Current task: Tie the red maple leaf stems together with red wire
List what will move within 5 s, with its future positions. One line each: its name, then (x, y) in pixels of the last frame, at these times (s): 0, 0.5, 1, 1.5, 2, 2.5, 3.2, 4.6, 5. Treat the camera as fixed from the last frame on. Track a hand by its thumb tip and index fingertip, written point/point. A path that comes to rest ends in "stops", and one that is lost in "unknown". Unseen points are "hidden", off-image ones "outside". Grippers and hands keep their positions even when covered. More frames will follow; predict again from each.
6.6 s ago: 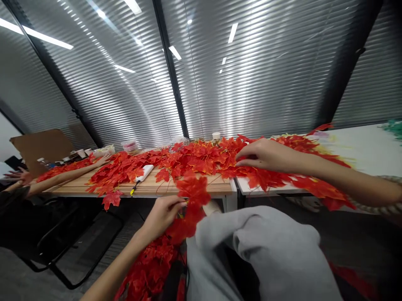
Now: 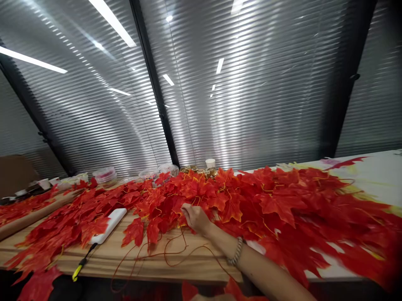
thin red wire: (182, 242) (181, 240) (200, 244) (197, 238) (197, 226) (193, 226) (195, 230) (192, 225) (203, 223)
red maple leaf with orange edges: hidden hidden hidden (178, 232) (185, 250) (185, 252) (185, 253) (180, 241) (185, 233)
right hand: (183, 211)/(181, 209) (184, 208)/(182, 207) (187, 203)/(184, 203) (194, 200)/(194, 199) (184, 207)/(186, 208) (178, 219)/(180, 219) (179, 220)/(180, 220) (179, 211)/(180, 213) (184, 205)/(185, 206)

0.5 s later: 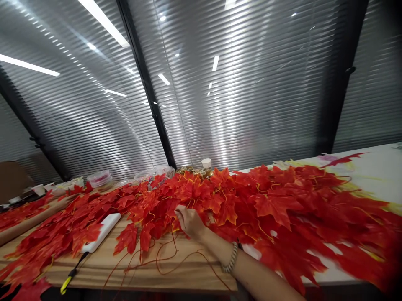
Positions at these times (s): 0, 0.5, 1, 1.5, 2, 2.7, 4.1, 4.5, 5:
thin red wire: (174, 247) (194, 250) (190, 244) (191, 231) (185, 232) (187, 235) (184, 230) (196, 227) (194, 229)
red maple leaf with orange edges: hidden hidden (168, 240) (178, 257) (178, 258) (178, 260) (173, 248) (177, 239) (176, 243)
right hand: (177, 213)/(175, 211) (180, 207)/(178, 207) (187, 203)/(188, 203) (177, 211)/(179, 212) (170, 225)/(173, 225) (171, 225)/(173, 226) (171, 216)/(173, 218) (176, 209)/(178, 210) (174, 214)/(177, 216)

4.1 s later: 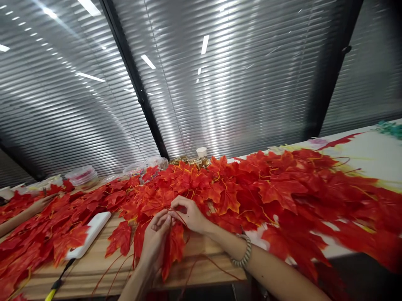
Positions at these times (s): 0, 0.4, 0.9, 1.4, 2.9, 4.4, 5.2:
thin red wire: (185, 226) (198, 221) (195, 223) (195, 232) (205, 209) (202, 211) (200, 209)
red maple leaf with orange edges: (173, 247) (178, 236) (177, 240) (173, 253) (178, 224) (183, 214) (186, 214)
left hand: (172, 218)/(167, 211) (178, 210)/(172, 201) (176, 214)/(171, 206) (172, 226)/(170, 216) (179, 198)/(177, 193) (185, 193)/(183, 187) (187, 193)/(186, 188)
right hand: (169, 212)/(171, 214) (174, 204)/(176, 205) (172, 209)/(175, 212) (169, 222)/(172, 222) (179, 196)/(181, 198) (184, 192)/(184, 191) (186, 188)/(186, 191)

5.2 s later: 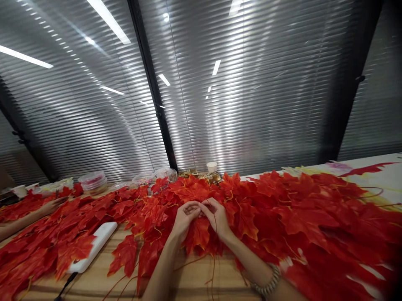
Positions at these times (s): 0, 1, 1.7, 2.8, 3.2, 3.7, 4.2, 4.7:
thin red wire: (215, 230) (214, 229) (214, 259) (192, 264) (193, 262) (202, 262) (199, 265) (199, 266)
red maple leaf with orange edges: (199, 234) (200, 232) (197, 227) (192, 235) (190, 238) (189, 239) (184, 248) (183, 251)
left hand: (201, 210)/(200, 204) (200, 208)/(197, 202) (200, 201)/(198, 197) (174, 192)/(172, 192) (183, 197)/(184, 194) (157, 221)/(161, 194) (118, 226)/(119, 225) (128, 221)/(128, 219)
right hand: (201, 205)/(200, 208) (202, 206)/(201, 207) (202, 205)/(201, 204) (193, 219)/(190, 213) (189, 222)/(189, 226) (197, 211)/(192, 215) (196, 213)/(191, 214) (195, 215)/(190, 217)

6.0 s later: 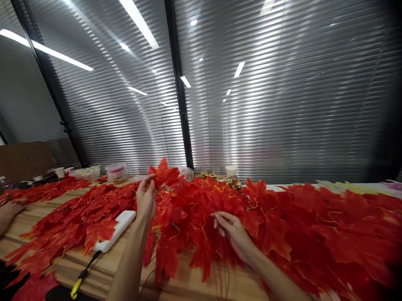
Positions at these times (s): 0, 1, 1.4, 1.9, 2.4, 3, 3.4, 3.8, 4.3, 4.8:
thin red wire: (222, 269) (227, 270) (228, 273) stops
red maple leaf with orange edges: (204, 253) (204, 257) (205, 257) (206, 258) (193, 280) (195, 280) (198, 279) (198, 277) (197, 279) (198, 282)
red maple leaf: (165, 175) hidden hidden (157, 175) (190, 185) (186, 180) (186, 183) (202, 186) (215, 188) (190, 177)
right hand: (217, 215)/(210, 215) (221, 212)/(215, 211) (220, 211)/(216, 211) (220, 212)/(215, 211) (215, 220)/(211, 224) (216, 217)/(212, 218) stops

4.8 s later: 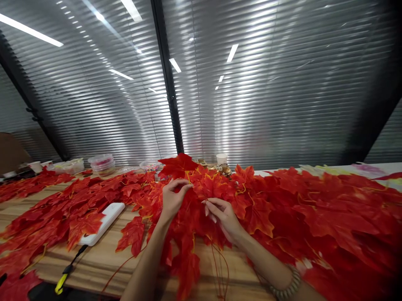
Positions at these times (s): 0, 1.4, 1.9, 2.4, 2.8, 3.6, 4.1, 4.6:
red maple leaf with orange edges: (187, 267) (202, 272) (201, 272) (201, 272) (203, 271) stops
red maple leaf: (178, 166) (202, 174) (202, 174) (202, 174) (203, 174) (205, 177) stops
left hand: (191, 184)/(190, 184) (204, 195)/(206, 195) stops

